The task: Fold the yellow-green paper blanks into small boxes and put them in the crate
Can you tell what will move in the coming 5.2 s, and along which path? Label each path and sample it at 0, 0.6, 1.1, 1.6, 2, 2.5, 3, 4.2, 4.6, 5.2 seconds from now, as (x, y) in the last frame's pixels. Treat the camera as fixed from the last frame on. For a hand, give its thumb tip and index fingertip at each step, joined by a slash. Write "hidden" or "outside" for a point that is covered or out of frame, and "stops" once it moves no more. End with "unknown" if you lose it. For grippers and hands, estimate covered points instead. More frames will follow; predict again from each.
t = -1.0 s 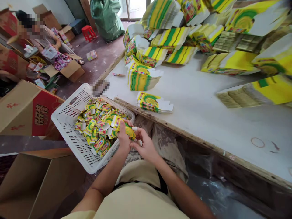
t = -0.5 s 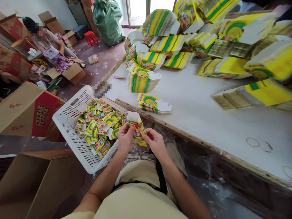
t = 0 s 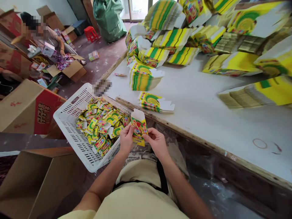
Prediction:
yellow-green paper box blank: (139, 127) (140, 132) (147, 137) (152, 143) (149, 134) (144, 137) (138, 133) hidden hidden hidden
yellow-green paper box blank: (156, 101) (156, 101) (156, 101) (156, 101) (156, 101) (156, 101) (156, 101) (128, 126) (135, 126) (143, 127)
left hand: (135, 126)/(137, 125) (124, 128)/(128, 118) (148, 150)/(146, 132) (151, 156)/(151, 136) (147, 142)/(136, 128) (139, 134)/(136, 130) (135, 131)/(133, 128) (124, 122)/(131, 119) (124, 125)/(137, 121) (138, 126)/(139, 128)
right hand: (142, 135)/(143, 134) (148, 137)/(147, 138) (152, 137)/(155, 125) (149, 142)/(147, 133) (154, 139)/(154, 128) (152, 142)/(149, 139) (145, 137)/(146, 126) (135, 137)/(139, 125) (137, 137)/(139, 128) (145, 133)/(145, 134)

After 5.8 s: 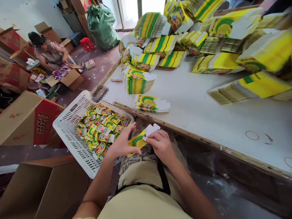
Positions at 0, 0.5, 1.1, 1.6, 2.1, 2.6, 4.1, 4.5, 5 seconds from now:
yellow-green paper box blank: (142, 137) (151, 142) (143, 135) (141, 132) (139, 132) (139, 132) hidden hidden hidden
left hand: (141, 150)/(137, 125) (148, 151)/(150, 135) (145, 142)/(134, 128) (137, 131)/(137, 131) (136, 130)/(135, 130) (136, 129)/(136, 130) (145, 105)/(142, 96) (152, 109)/(152, 92) (157, 109)/(155, 91)
right hand: (150, 140)/(144, 142) (147, 137)/(144, 130) (150, 137)/(147, 126) (149, 138)/(145, 132) (147, 139)/(144, 134) (147, 139)/(144, 134) (159, 107)/(155, 101) (161, 104)/(155, 100) (164, 106)/(162, 98)

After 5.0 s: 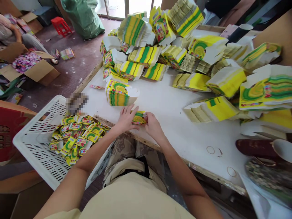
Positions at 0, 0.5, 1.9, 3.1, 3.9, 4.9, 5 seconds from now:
yellow-green paper box blank: (139, 116) (126, 123) (137, 124) (143, 135) (134, 126) (137, 124) (138, 124)
left hand: (139, 127)/(137, 108) (117, 116)/(124, 114) (133, 121)/(134, 124) (141, 142)/(144, 129) (130, 125)/(122, 117) (133, 123)/(124, 115) (133, 123)/(124, 115)
right hand: (146, 124)/(143, 116) (132, 134)/(135, 126) (140, 129)/(143, 131) (142, 130)/(137, 122) (143, 133)/(140, 124) (143, 130)/(142, 121) (144, 130)/(142, 123)

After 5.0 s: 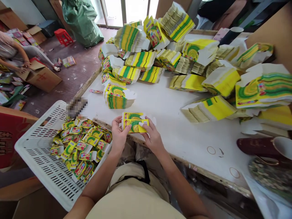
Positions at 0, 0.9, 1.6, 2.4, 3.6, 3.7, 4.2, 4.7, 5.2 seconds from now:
yellow-green paper box blank: (136, 126) (134, 127) (135, 128) (98, 133) hidden hidden hidden hidden hidden
yellow-green paper box blank: (138, 116) (138, 116) (138, 116) (138, 116) (128, 126) (125, 127) (133, 124) (135, 125) (139, 130)
left hand: (131, 124)/(122, 117) (129, 125)/(120, 117) (131, 126)/(122, 118) (95, 129)/(91, 125) (123, 125)/(125, 115) (117, 123)/(124, 117) (125, 121)/(129, 119) (129, 121)/(132, 125) (138, 145)/(136, 121)
right hand: (142, 132)/(139, 124) (141, 134)/(138, 130) (142, 135)/(139, 131) (137, 129)/(138, 118) (135, 133)/(141, 125) (131, 137)/(136, 129) (135, 134)/(135, 126) (139, 127)/(140, 130) (142, 135)/(138, 135)

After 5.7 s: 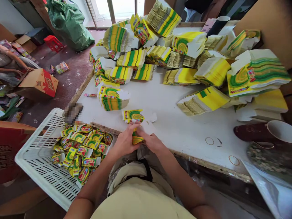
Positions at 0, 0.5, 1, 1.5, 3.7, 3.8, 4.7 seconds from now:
yellow-green paper box blank: (140, 133) (135, 128) (129, 130) (129, 129) hidden (74, 141) hidden
yellow-green paper box blank: (139, 116) (139, 116) (139, 116) (139, 116) (139, 116) (139, 116) (116, 129)
left hand: (140, 143)/(139, 125) (136, 135)/(126, 120) (125, 127)/(120, 121) (126, 126)/(122, 122) unknown
right hand: (137, 129)/(132, 121) (142, 129)/(142, 117) (137, 136)/(133, 133) (135, 134)/(133, 126) (140, 125)/(141, 118) (143, 120)/(142, 116) (122, 145)/(125, 135)

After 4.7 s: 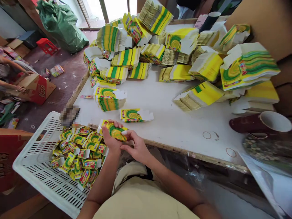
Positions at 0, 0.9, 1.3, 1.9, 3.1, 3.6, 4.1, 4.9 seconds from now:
yellow-green paper box blank: (113, 130) (127, 129) (129, 132) (137, 134) (129, 129) (130, 130) (71, 146) hidden
yellow-green paper box blank: (136, 115) (136, 115) (136, 115) (136, 115) (136, 115) (136, 115) (135, 115) (120, 129)
left hand: (103, 125)/(113, 124) (120, 128)/(121, 127) (128, 150)/(124, 120) (138, 141)/(135, 126) (124, 128)/(120, 123) (126, 128)/(123, 124) (82, 138)/(78, 136) (112, 126)/(118, 122)
right hand: (121, 145)/(123, 135) (132, 135)/(135, 136) (139, 133)/(134, 136) (134, 132)/(129, 125) (137, 134)/(133, 129) (137, 135)/(134, 125) (138, 119)/(137, 113) (125, 140)/(125, 129)

